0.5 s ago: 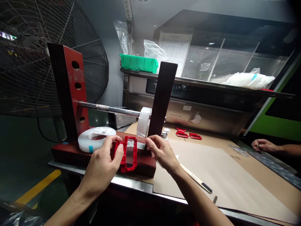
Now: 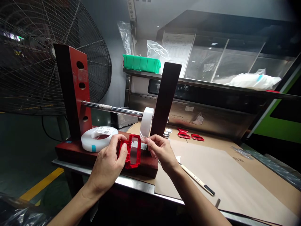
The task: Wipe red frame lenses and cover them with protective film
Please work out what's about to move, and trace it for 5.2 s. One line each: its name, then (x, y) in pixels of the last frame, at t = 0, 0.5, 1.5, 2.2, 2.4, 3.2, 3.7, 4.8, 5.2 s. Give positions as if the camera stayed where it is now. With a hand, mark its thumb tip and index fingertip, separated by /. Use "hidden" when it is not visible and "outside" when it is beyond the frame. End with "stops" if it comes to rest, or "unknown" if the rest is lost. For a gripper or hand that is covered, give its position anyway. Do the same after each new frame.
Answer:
red plastic frame with clear lens: (131, 151) (140, 154) (141, 156) (141, 156) (141, 156) (142, 156) (141, 156) stops
craft knife with cream handle: (196, 179) (196, 179) (196, 179) (196, 179) (196, 179) (196, 179) (196, 179) (196, 179) (200, 171)
left hand: (128, 143)/(127, 140) (135, 142)/(134, 144) (144, 148)/(134, 145) (144, 148)/(134, 145) (143, 148)/(133, 145) (136, 144)/(134, 146) (137, 144)/(134, 146) (134, 141)/(135, 145) (146, 143)/(135, 146)
right hand: (145, 139)/(147, 146) (143, 165)/(148, 175) (146, 171)/(151, 183) (145, 172)/(151, 185) (152, 170)/(152, 178) (151, 178)/(144, 174) (158, 170)/(144, 151) (187, 167)/(189, 168) (194, 168)/(197, 174)

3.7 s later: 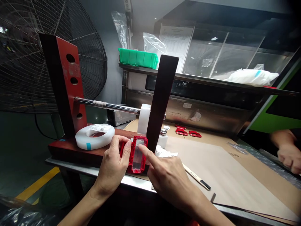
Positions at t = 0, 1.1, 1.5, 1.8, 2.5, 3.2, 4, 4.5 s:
red plastic frame with clear lens: (137, 154) (134, 153) (135, 152) (134, 153) (132, 154) (129, 157) (141, 166) (146, 172)
craft knife with cream handle: (193, 174) (193, 174) (196, 168) (199, 159) (161, 142) (178, 151) (187, 171) (191, 175)
left hand: (132, 141)/(129, 144) (129, 138)/(130, 143) (142, 140)/(131, 144) (142, 140)/(130, 144) (138, 141)/(129, 145) (136, 144)/(125, 149) (148, 151)/(137, 157) (153, 158)/(142, 166)
right hand: (154, 167)/(140, 149) (184, 163)/(186, 164) (191, 164)/(194, 170) (193, 158)/(196, 163) (158, 142)/(159, 143) (176, 152)/(175, 151) (183, 162)/(183, 166) (159, 157)/(159, 159)

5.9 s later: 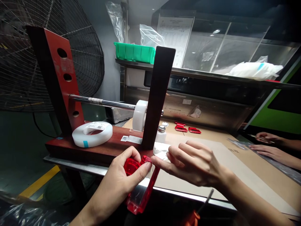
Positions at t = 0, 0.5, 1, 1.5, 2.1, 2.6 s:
red plastic frame with clear lens: (142, 183) (140, 184) (139, 182) (140, 185) (140, 183) (137, 193)
left hand: (153, 159)/(139, 169) (151, 159)/(137, 168) (141, 153)/(137, 168) (139, 155)/(136, 170) (139, 152)/(137, 168) (138, 156)/(138, 171)
right hand: (168, 161)/(155, 158) (178, 151)/(176, 154) (151, 203)/(142, 192) (150, 201)/(135, 186) (155, 195)/(140, 183) (166, 198)/(158, 198)

